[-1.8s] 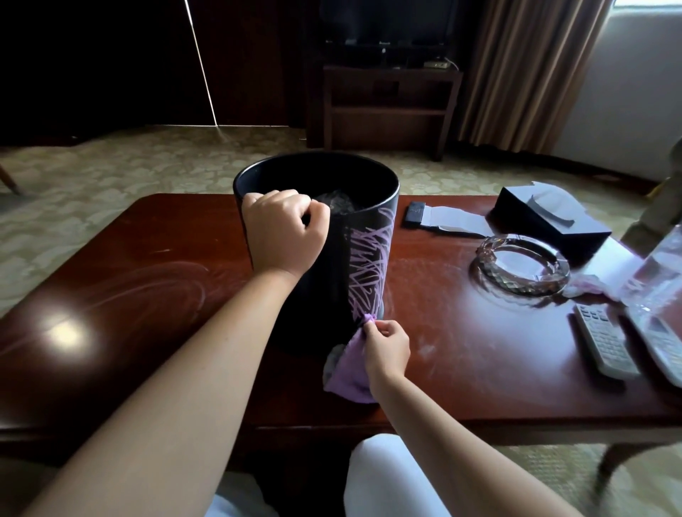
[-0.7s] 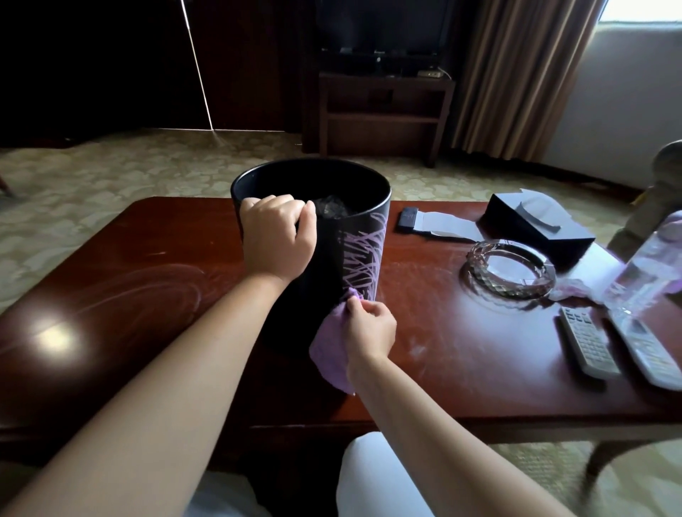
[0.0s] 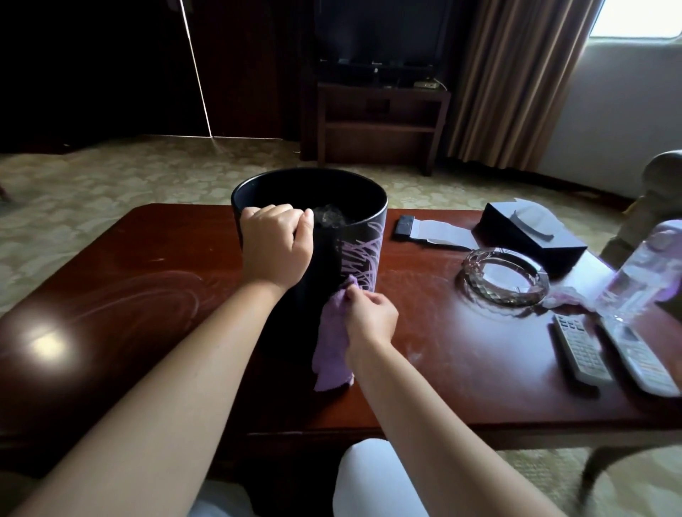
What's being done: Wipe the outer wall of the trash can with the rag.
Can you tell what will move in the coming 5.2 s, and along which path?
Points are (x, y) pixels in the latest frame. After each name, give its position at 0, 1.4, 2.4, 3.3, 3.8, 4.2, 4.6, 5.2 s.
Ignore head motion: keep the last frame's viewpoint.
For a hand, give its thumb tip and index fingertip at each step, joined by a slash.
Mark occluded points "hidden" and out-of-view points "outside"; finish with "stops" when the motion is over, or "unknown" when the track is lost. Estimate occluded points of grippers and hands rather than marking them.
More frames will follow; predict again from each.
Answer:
purple rag: (332, 337) (322, 291) (337, 290) (333, 354) (329, 361) (330, 370) (327, 371) (322, 383)
left hand: (306, 207)/(297, 236) (295, 200)/(295, 231) (322, 213)/(303, 239) (319, 214)/(301, 240) (320, 212)/(302, 240) (323, 213)/(309, 240) (340, 219)/(333, 242) (329, 213)/(320, 240)
right hand: (348, 284)/(345, 292) (344, 226)/(348, 240) (360, 223)/(355, 241) (360, 295)/(353, 306) (355, 313)/(349, 323) (355, 332)/(346, 347) (348, 337)/(349, 341) (341, 346)/(342, 344)

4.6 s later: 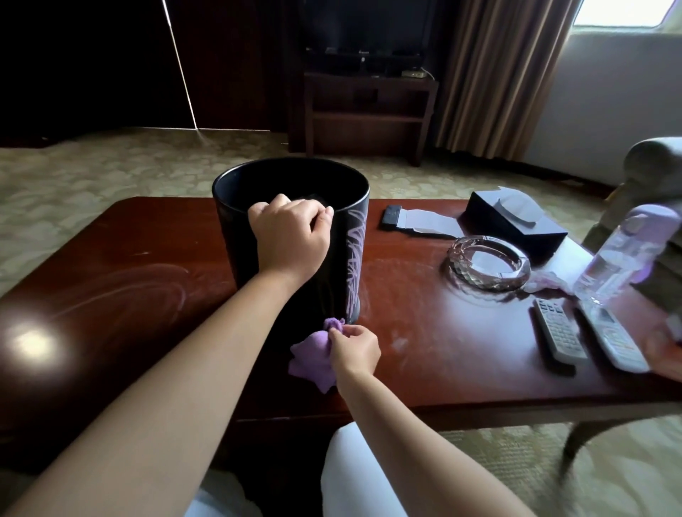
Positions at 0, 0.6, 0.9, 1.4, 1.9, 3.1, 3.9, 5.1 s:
purple rag: (314, 357) (311, 369) (322, 358) (325, 365) (327, 361) (333, 358) (331, 350) (326, 345)
left hand: (322, 205)/(316, 229) (310, 200)/(303, 227) (309, 200)/(300, 230) (306, 201)/(298, 230) (306, 202)/(293, 229) (307, 201)/(297, 227) stops
right hand: (335, 323)/(336, 328) (328, 333)/(330, 331) (346, 326)/(345, 325) (343, 327)/(345, 324) (349, 322)/(350, 319) (346, 318)/(348, 312) (351, 306)/(355, 304) (347, 292)/(349, 291)

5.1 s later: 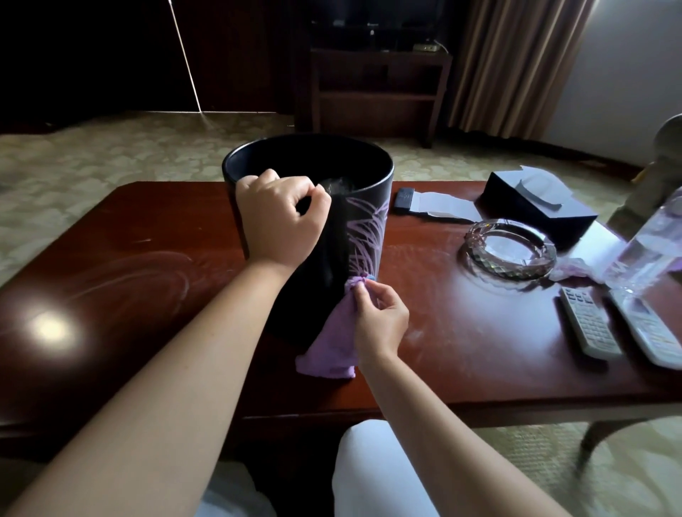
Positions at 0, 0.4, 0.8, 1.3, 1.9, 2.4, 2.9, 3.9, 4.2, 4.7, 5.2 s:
purple rag: (336, 339) (337, 341) (353, 342) (357, 335) (352, 330) (335, 327) (340, 304) (346, 299) (347, 287) (340, 284) (337, 277)
right hand: (358, 282)/(361, 281) (359, 287)/(363, 281) (376, 288)/(374, 283) (380, 272)/(380, 264) (374, 266)/(377, 260) (355, 274)/(360, 266) (367, 255)/(371, 249) (369, 247)/(371, 237) (365, 241)/(366, 230) (362, 239)/(370, 222) (362, 233)/(372, 216)

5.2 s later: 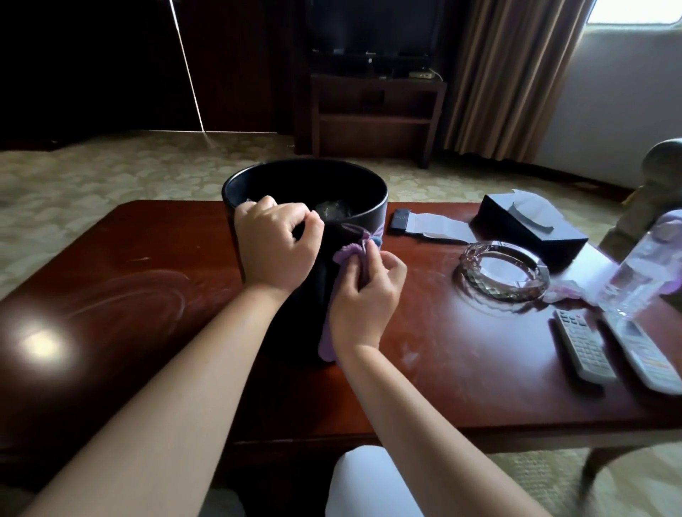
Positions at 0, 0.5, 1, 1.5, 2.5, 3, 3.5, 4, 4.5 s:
black trash can with purple scribbles: (308, 260) (308, 260) (309, 260) (310, 263) (327, 268) (324, 272) (325, 271) (328, 272) (330, 273)
purple rag: (332, 301) (339, 276) (332, 302) (336, 317) (340, 365) (335, 367) (335, 379) (349, 384) (353, 385)
left hand: (311, 208)/(300, 238) (300, 202)/(300, 235) (303, 202)/(300, 241) (325, 201)/(311, 235) (315, 194)/(287, 236) (333, 199)/(321, 238) (343, 204)/(335, 243) (334, 209)/(323, 249) (335, 207)/(325, 249)
right hand: (357, 257)/(367, 241) (361, 236)/(358, 224) (354, 258)/(361, 241) (363, 272)/(368, 263) (374, 317)/(366, 316) (375, 322)/(377, 322) (375, 339)/(370, 342) (390, 331)/(386, 333) (386, 332)/(384, 328)

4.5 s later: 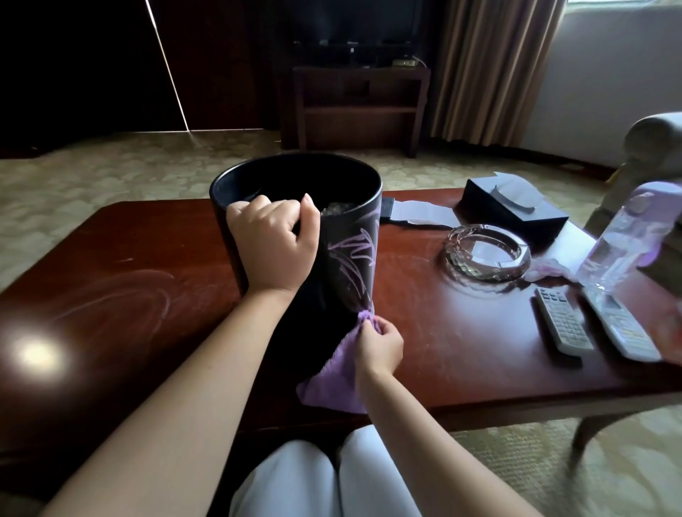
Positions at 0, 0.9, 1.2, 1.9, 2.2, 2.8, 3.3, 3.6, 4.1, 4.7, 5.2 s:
purple rag: (337, 371) (332, 339) (329, 332) (322, 319) (317, 325) (312, 276) (318, 286) (327, 293) (333, 280) (334, 334) (338, 334)
left hand: (303, 193)/(294, 235) (290, 182)/(284, 228) (294, 184)/(291, 228) (294, 183)/(292, 225) (293, 183)/(293, 224) (274, 174)/(291, 212) (286, 179)/(289, 221) (296, 187)/(297, 226) (298, 188)/(298, 226) (303, 190)/(294, 230) (303, 192)/(294, 230)
right hand: (368, 317)/(366, 314) (352, 282)/(354, 272) (355, 280)/(360, 272) (337, 272)/(339, 265) (333, 281)/(334, 278) (329, 218)/(335, 213) (340, 234)/(345, 229) (346, 232)/(349, 227) (355, 224)/(356, 221) (355, 269)/(356, 266) (357, 272)/(357, 269)

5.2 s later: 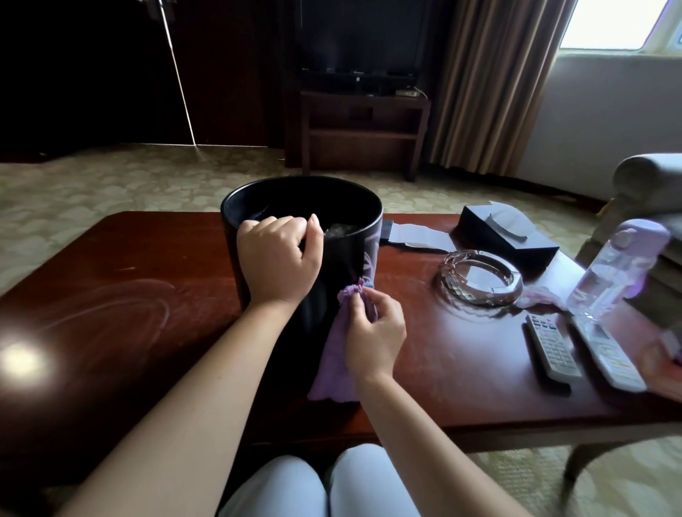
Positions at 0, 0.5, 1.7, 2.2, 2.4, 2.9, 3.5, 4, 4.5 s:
black trash can with purple scribbles: (306, 277) (307, 276) (307, 278) (304, 279) (306, 278) (308, 279) (314, 277) (308, 276) (327, 275)
purple rag: (335, 351) (341, 348) (329, 395) (327, 388) (334, 399) (352, 395) (356, 398) (355, 398) (352, 402)
left hand: (309, 214)/(298, 249) (308, 216)/(297, 249) (307, 216)/(296, 249) (307, 216)/(297, 250) (308, 216)/(298, 249) (304, 224)/(293, 251) (330, 217)/(313, 258) (294, 214)/(271, 244) (315, 206)/(290, 244)
right hand: (355, 291)/(355, 288) (360, 292)/(363, 286) (350, 341)/(350, 342) (358, 341)/(360, 335) (358, 349)/(357, 345) (375, 357)/(373, 351) (386, 361)/(378, 356) (383, 363)/(377, 358) (375, 361)/(369, 355)

